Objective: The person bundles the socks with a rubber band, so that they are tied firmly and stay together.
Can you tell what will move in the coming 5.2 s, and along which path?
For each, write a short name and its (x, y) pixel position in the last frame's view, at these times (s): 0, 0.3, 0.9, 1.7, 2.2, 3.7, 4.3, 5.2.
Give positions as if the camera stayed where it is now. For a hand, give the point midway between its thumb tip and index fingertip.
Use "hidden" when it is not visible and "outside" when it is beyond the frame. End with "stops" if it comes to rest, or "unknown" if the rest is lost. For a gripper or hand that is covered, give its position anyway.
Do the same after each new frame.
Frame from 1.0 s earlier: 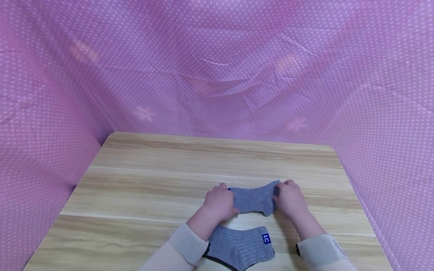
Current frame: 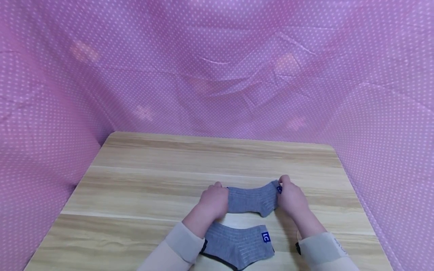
gray sock with blue logo: (248, 200) (247, 199) (245, 200) (241, 198) (239, 198) (236, 204) (236, 208) (234, 215)
left hand: (222, 200) (220, 196) (220, 190) (212, 189) (212, 190) (207, 189) (208, 192) (206, 198)
right hand: (277, 188) (277, 187) (276, 187) (274, 187) (273, 188) (271, 196) (270, 201) (268, 208)

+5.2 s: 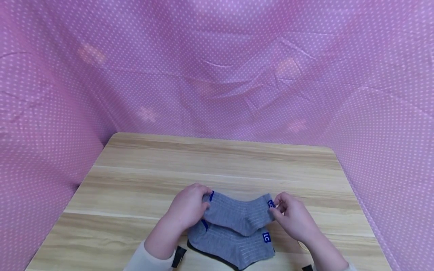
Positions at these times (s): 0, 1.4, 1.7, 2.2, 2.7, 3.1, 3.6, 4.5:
gray sock with blue logo: (235, 215) (233, 218) (233, 218) (233, 222) (233, 225) (233, 228) (232, 231) (231, 235)
left hand: (208, 198) (203, 196) (202, 195) (202, 200) (202, 202) (201, 205) (200, 209) (199, 212)
right hand: (269, 208) (265, 205) (266, 205) (265, 208) (264, 211) (264, 214) (263, 217) (261, 221)

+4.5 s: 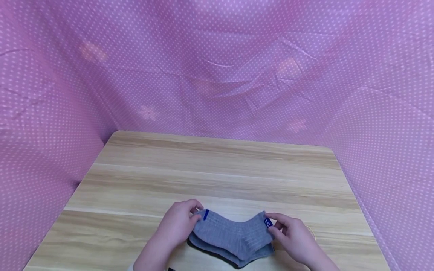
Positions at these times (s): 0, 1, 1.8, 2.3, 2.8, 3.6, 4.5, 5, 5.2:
stack of gray and black socks: (231, 256) (231, 256) (231, 256) (231, 256) (232, 254) (232, 251) (230, 244) (230, 240) (229, 237)
left hand: (200, 212) (201, 218) (199, 218) (208, 220) (214, 232) (209, 234) (208, 228) (208, 224) (208, 222)
right hand: (262, 221) (262, 227) (261, 234) (266, 225) (258, 239) (257, 244) (255, 238) (254, 234) (253, 232)

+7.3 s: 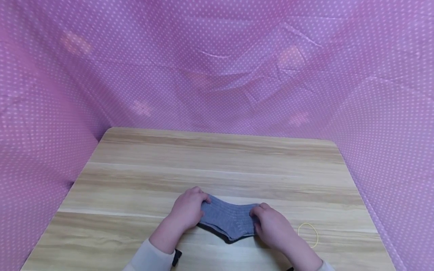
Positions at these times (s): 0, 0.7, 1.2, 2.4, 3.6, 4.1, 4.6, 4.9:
gray sock with blue logo: (226, 218) (226, 219) (226, 217) (225, 214) (218, 205) (213, 202) stops
stack of gray and black socks: (222, 234) (222, 234) (195, 222) (204, 225) (197, 210) (192, 204) stops
left hand: (203, 208) (206, 206) (238, 220) (238, 229) (229, 219) (222, 215) stops
right hand: (251, 220) (251, 218) (266, 212) (285, 231) (287, 232) (288, 234) (291, 234) (294, 234)

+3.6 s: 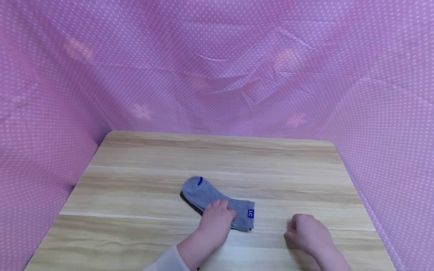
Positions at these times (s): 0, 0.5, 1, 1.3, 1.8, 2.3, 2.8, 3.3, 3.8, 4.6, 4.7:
gray sock with blue logo: (217, 205) (212, 202) (209, 199) stops
stack of gray and black socks: (197, 209) (192, 204) (190, 202) (190, 203) (189, 201) (192, 204) stops
left hand: (228, 218) (221, 215) (219, 212) (219, 213) (217, 213) (223, 217) (225, 217) (224, 215) (223, 214) (221, 216) (220, 216)
right hand: (285, 231) (286, 232) (289, 233) (292, 232) (293, 230) (294, 227) (294, 228) (295, 229) (299, 229) stops

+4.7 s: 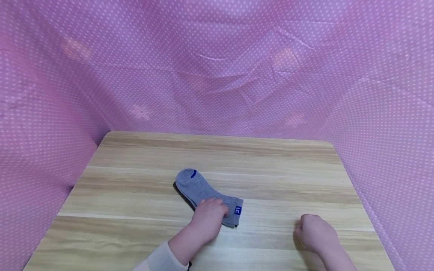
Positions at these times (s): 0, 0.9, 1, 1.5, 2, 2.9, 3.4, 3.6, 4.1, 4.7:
yellow rubber band: (302, 242) (303, 241) (303, 242) (303, 242) (302, 241) (297, 217) (301, 209) (299, 209) (302, 211) (287, 211)
right hand: (299, 231) (300, 231) (300, 231) (299, 230) (299, 232) (294, 219) (298, 213) (298, 213) (302, 208) (283, 211)

